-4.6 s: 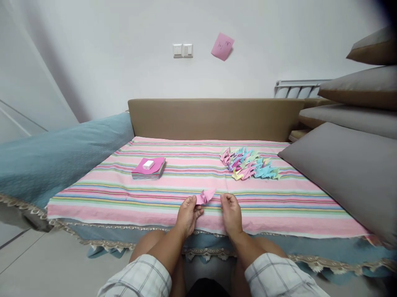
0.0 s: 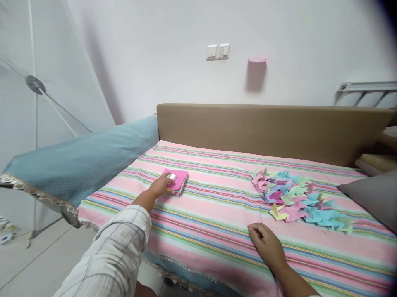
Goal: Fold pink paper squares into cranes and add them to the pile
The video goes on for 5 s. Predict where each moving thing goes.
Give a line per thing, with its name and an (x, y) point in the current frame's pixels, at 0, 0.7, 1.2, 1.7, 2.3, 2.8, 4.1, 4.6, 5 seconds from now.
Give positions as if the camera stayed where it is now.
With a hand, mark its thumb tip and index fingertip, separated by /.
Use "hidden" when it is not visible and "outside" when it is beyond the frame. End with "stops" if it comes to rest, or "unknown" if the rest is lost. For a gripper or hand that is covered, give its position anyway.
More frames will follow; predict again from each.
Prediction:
bright pink paper square: (177, 179) (178, 177) (175, 158) (181, 190) (228, 217) (238, 240) stops
left hand: (173, 193)/(175, 184) (177, 186)/(175, 179) (169, 160)/(171, 162) (175, 178)/(174, 180) (222, 243)/(232, 230) (237, 272)/(244, 247) (220, 257)/(221, 233) stops
right hand: (250, 229)/(248, 231) (251, 227)/(248, 230) (251, 228)/(248, 230) (251, 227)/(248, 230) (259, 230)/(255, 221) (267, 263)/(259, 245) (269, 249)/(262, 245) (270, 249)/(270, 252) (268, 249)/(264, 248)

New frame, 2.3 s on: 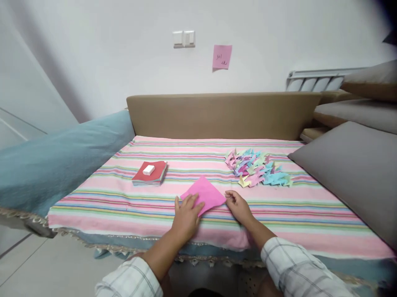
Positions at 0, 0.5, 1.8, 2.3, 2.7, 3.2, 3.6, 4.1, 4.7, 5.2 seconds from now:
bright pink paper square: (203, 195) (212, 211) (212, 213) (213, 213) (213, 212) (212, 203) stops
left hand: (198, 215)/(206, 203) (211, 234)/(215, 214) (198, 227)/(198, 209) (199, 226)/(197, 208) (198, 226)/(197, 209) (194, 207)/(192, 210) (193, 207)/(189, 212) (193, 208)/(189, 214) (213, 224)/(219, 215) (220, 233)/(222, 214)
right hand: (228, 199)/(226, 193) (233, 221)/(227, 210) (235, 211)/(231, 210) (236, 211)/(236, 213) (234, 211)/(232, 211) (234, 209)/(237, 214) (234, 210)/(237, 215) (233, 210)/(237, 215) (233, 211)/(232, 206) (239, 211)/(232, 205)

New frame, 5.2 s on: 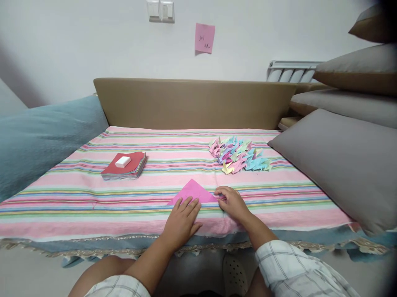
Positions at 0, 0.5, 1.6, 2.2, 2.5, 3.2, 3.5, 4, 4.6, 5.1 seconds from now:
bright pink paper square: (192, 192) (192, 193) (193, 193) (193, 192) (196, 200) (206, 224) (207, 225) (206, 217) (191, 187) (192, 196)
left hand: (201, 224)/(203, 205) (202, 224)/(203, 205) (202, 224)/(203, 205) (201, 223)/(203, 206) (196, 209)/(197, 205) (204, 212)/(203, 216) (204, 214)/(203, 218) (195, 212)/(192, 218) (167, 195)/(172, 194) (200, 228)/(199, 205)
right hand: (221, 199)/(214, 194) (220, 202)/(210, 199) (221, 197)/(219, 199) (213, 200)/(210, 194) (208, 202)/(207, 199) (207, 194)/(207, 194) (208, 194)/(207, 198) (217, 186)/(217, 188) (218, 194)/(215, 196) (216, 205)/(212, 209)

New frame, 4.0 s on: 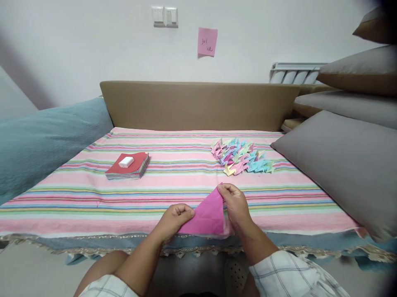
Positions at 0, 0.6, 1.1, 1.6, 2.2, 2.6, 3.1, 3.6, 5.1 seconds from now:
bright pink paper square: (207, 217) (192, 187) (193, 196) (193, 204) (191, 201) (190, 201) (191, 202) (191, 202) (195, 202)
left hand: (196, 212)/(193, 218) (169, 195)/(174, 194) (201, 229)/(200, 206) (190, 215)/(194, 208) (190, 210)/(186, 214) (187, 207)/(184, 205) (188, 208)/(186, 197) (188, 208)/(184, 193) (189, 208)/(190, 197)
right hand: (218, 186)/(218, 189) (219, 195)/(216, 197) (217, 206)/(213, 210) (203, 222)/(200, 224) (204, 206)/(204, 208) (201, 202)/(206, 207) (201, 203)/(207, 207) (201, 202)/(208, 207) (213, 208)/(214, 205)

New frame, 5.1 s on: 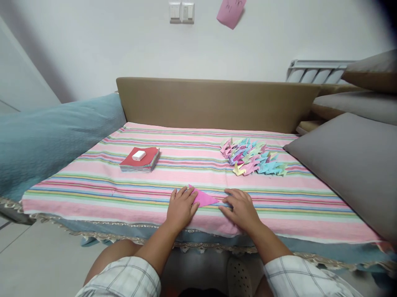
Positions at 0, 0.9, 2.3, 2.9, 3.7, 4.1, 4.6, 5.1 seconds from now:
left hand: (197, 203)/(199, 192) (196, 208)/(194, 192) (195, 209)/(190, 189) (194, 209)/(192, 192) (195, 205)/(199, 202) (199, 208)/(200, 203) (199, 206)/(202, 206) (197, 203)/(192, 208)
right hand: (221, 205)/(223, 202) (205, 218)/(202, 207) (205, 215)/(202, 207) (211, 205)/(209, 194) (209, 206)/(208, 195) (207, 218)/(203, 202) (205, 213)/(205, 204) (207, 199)/(209, 204)

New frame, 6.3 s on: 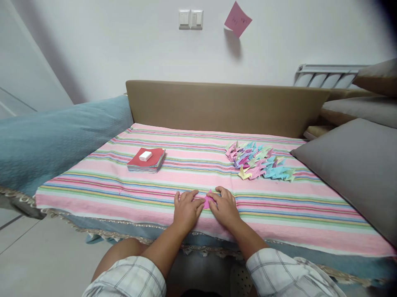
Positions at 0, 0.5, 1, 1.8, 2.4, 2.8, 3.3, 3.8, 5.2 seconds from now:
bright pink paper square: (208, 201) (209, 200) (209, 200) (208, 199) (206, 197) (206, 201) (206, 200) (205, 199) (208, 193)
left hand: (202, 205)/(206, 201) (202, 205)/(206, 201) (202, 206)/(205, 201) (200, 208)/(201, 203) (198, 206)/(198, 207) (199, 205)/(199, 201) (200, 206)/(200, 200) (198, 202)/(197, 204) (213, 223)/(216, 205)
right hand: (211, 201)/(207, 195) (211, 200)/(209, 189) (212, 201)/(210, 192) (212, 201)/(211, 189) (215, 204)/(210, 203) (219, 204)/(210, 207) (211, 209)/(210, 207) (213, 206)/(214, 204) (217, 204)/(216, 190)

